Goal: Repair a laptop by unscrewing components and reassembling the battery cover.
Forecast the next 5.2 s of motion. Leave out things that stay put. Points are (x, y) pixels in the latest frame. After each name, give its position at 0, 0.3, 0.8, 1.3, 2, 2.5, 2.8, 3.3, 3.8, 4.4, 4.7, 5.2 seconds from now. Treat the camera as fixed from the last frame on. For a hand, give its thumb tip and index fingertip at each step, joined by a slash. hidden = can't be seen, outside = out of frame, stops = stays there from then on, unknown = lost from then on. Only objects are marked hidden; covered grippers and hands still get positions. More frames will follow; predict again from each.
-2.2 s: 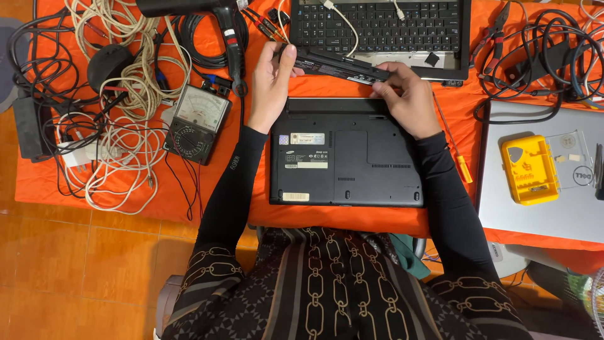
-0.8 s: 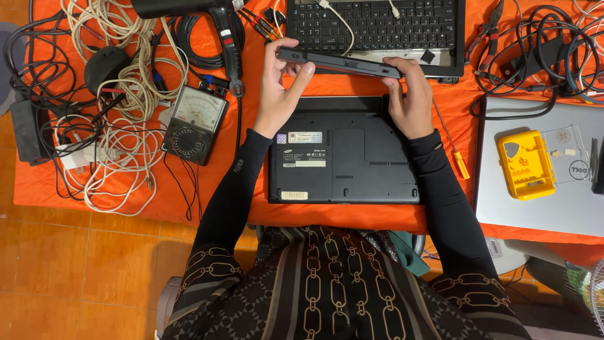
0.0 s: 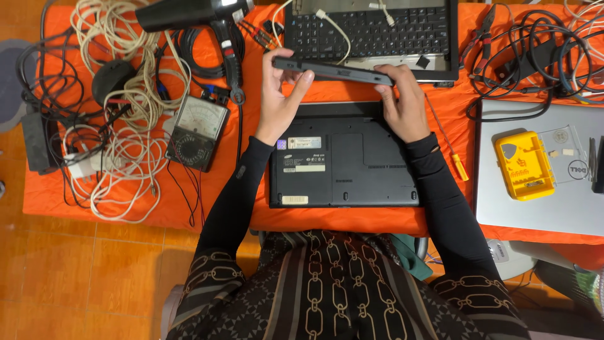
long black laptop battery: (332, 72) (332, 70) (331, 71) (328, 66) (348, 79) (343, 89) (340, 91) (334, 95) (340, 94) (342, 95) (339, 97) (336, 95)
left hand: (310, 78)/(292, 55) (309, 75)/(292, 53) (309, 80)/(294, 50) (301, 73)/(288, 45) (302, 81)/(302, 49) (305, 95)/(309, 65) (305, 96)/(310, 75) (306, 100)/(310, 82) (307, 100)/(310, 81) (309, 100)/(311, 82) stops
right hand: (375, 83)/(379, 69) (380, 80)/(376, 66) (374, 81)/(372, 64) (368, 79)/(366, 63) (381, 89)/(376, 66) (381, 92)/(374, 69) (372, 94)/(369, 73) (367, 98)/(366, 79) (369, 91)/(367, 77) stops

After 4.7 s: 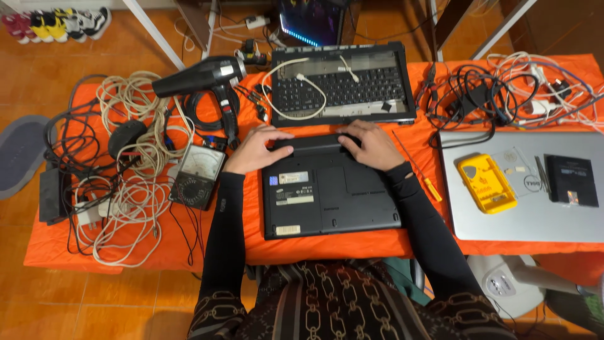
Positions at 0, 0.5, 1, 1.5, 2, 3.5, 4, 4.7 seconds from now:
long black laptop battery: (314, 144) (312, 142) (315, 141) (329, 140) stops
left hand: (291, 151)/(292, 137) (290, 152)/(290, 138) (278, 123)/(286, 131) (277, 119)/(286, 133) (278, 116)/(285, 129) (309, 189)/(293, 163) (306, 191)/(294, 167) (296, 192)/(293, 171)
right hand: (341, 141)/(339, 131) (340, 140)/(340, 131) (348, 125)/(348, 125) (350, 120)/(348, 123) (351, 114)/(347, 117) (357, 182)/(370, 155) (363, 195)/(365, 171) (373, 190)/(372, 177)

